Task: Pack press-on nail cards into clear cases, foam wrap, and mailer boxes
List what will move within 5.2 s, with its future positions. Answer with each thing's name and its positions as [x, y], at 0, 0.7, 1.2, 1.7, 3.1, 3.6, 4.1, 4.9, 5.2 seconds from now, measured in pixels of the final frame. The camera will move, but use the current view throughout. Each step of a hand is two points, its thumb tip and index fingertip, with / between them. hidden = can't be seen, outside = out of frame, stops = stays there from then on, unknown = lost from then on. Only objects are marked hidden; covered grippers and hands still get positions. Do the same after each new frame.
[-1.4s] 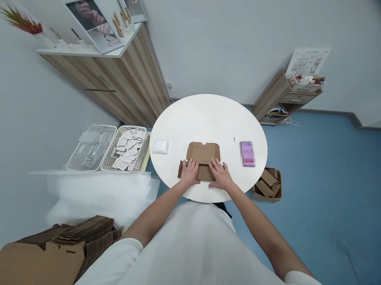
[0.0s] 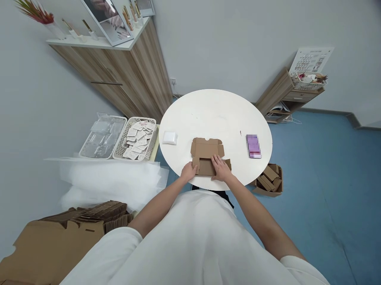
brown cardboard mailer box: [207, 158] [206, 160] [205, 159] [207, 159] [212, 157] [218, 146] stops
left hand: [196, 166]/[194, 165] [195, 170]/[193, 168] [201, 177]/[195, 159] [201, 177]/[198, 156] [199, 171]/[197, 166] [207, 158]/[204, 156] [200, 157]/[197, 153] [168, 141]/[166, 138] [171, 145]/[170, 141]
right hand: [212, 180]/[211, 158] [209, 181]/[211, 157] [212, 182]/[210, 159] [228, 167]/[230, 160] [226, 170]/[227, 168] [234, 160]/[230, 159] [234, 159]/[236, 155] [176, 140]/[179, 138] [179, 143]/[182, 141]

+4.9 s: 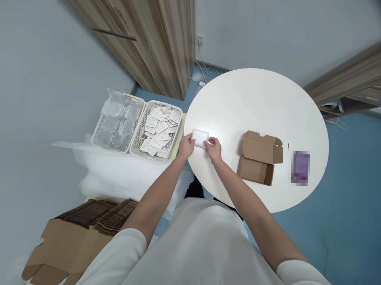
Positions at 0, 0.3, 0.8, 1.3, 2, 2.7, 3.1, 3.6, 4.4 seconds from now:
brown cardboard mailer box: [260, 159] [260, 159] [260, 159] [260, 159] [261, 160] [263, 162] [263, 168] [268, 179] [256, 171]
white foam-wrapped packet: [200, 139] [204, 145] [257, 167] [256, 171] [260, 174] [260, 174] [260, 174] hidden hidden
left hand: [194, 140]/[192, 134] [198, 148]/[196, 141] [247, 171]/[245, 161] [248, 177]/[248, 170] [248, 144]/[245, 149] [244, 152]/[246, 153] [241, 155]/[246, 156] [259, 182]/[253, 168] [245, 180]/[243, 164]
right hand: [205, 142]/[209, 139] [209, 148]/[212, 145] [261, 175]/[265, 169] [260, 177]/[256, 170] [293, 154]/[273, 153] [296, 167]/[277, 159] [304, 173]/[280, 162] [300, 185]/[280, 175] [266, 187]/[272, 170]

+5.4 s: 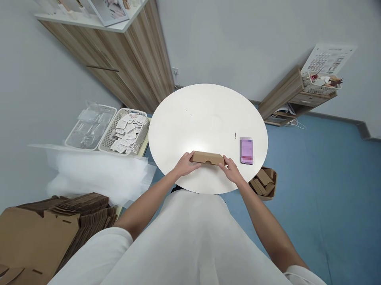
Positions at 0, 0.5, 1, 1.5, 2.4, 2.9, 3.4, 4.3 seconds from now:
brown cardboard mailer box: [207, 158] [206, 160] [205, 162] [202, 164] [201, 168] [207, 171] [219, 179] [269, 182]
left hand: [199, 165]/[197, 155] [198, 160]/[195, 157] [199, 163]/[196, 154] [195, 163]/[194, 156] [192, 170]/[192, 162] [194, 174]/[191, 164] [228, 181]/[224, 170] [279, 204]/[272, 192]
right hand: [220, 164]/[221, 158] [221, 155]/[224, 166] [221, 160]/[219, 162] [221, 165]/[219, 159] [217, 173]/[215, 166] [215, 179]/[221, 172] [247, 189]/[248, 184] [287, 218]/[293, 218]

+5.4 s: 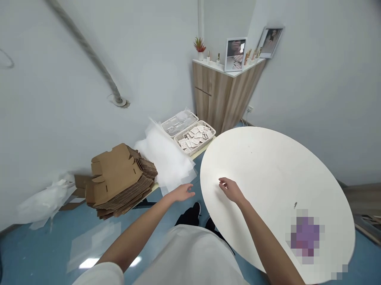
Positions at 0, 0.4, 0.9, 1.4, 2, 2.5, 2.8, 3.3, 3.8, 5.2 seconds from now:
press-on nail card: hidden hidden [195, 144] [193, 144] [194, 147] [224, 174] [243, 198] [253, 219] [241, 205] [212, 176]
left hand: [196, 194]/[194, 187] [188, 155]/[188, 153] [193, 146]/[193, 141] [192, 147]/[192, 141] [191, 145]/[192, 144] [220, 169]/[221, 169] [239, 191]/[239, 194] [251, 210]/[253, 205] [232, 210]/[242, 192] [208, 179]/[210, 171]
right hand: [221, 186]/[218, 183] [202, 156]/[201, 154] [194, 144]/[197, 143] [192, 145]/[196, 144] [192, 152]/[196, 146] [229, 176]/[227, 176] [248, 205]/[245, 203] [265, 228]/[262, 222] [250, 208]/[251, 204] [213, 181]/[218, 173]

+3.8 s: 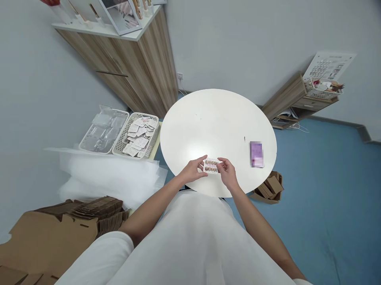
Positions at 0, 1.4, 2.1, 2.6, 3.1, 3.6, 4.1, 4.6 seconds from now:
press-on nail card: [211, 166] [179, 160] [176, 157] [173, 148] [173, 148] stops
left hand: [207, 176]/[208, 157] [176, 165]/[174, 156] [174, 163]/[172, 154] [171, 155]/[169, 146] [171, 154]/[168, 145] [171, 167]/[168, 158] [149, 191]/[148, 185] [115, 197]/[118, 187]
right hand: [218, 164]/[217, 160] [182, 163]/[183, 153] [180, 162]/[183, 155] [175, 154]/[179, 147] [176, 154]/[179, 146] [183, 166]/[186, 156] [180, 175]/[182, 167] [134, 181]/[136, 176]

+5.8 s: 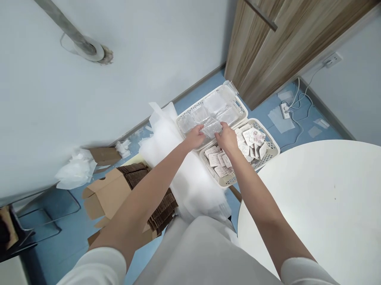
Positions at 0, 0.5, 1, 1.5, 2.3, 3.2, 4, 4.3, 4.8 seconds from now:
clear plastic case: [211, 128] [209, 139] [224, 248] outside outside outside outside outside outside
left hand: [206, 137]/[204, 126] [202, 144]/[201, 130] [214, 250]/[214, 223] outside outside outside outside outside outside/[295, 267]
right hand: [215, 134]/[219, 124] [219, 144]/[223, 139] [236, 271]/[241, 261] outside outside outside outside outside outside

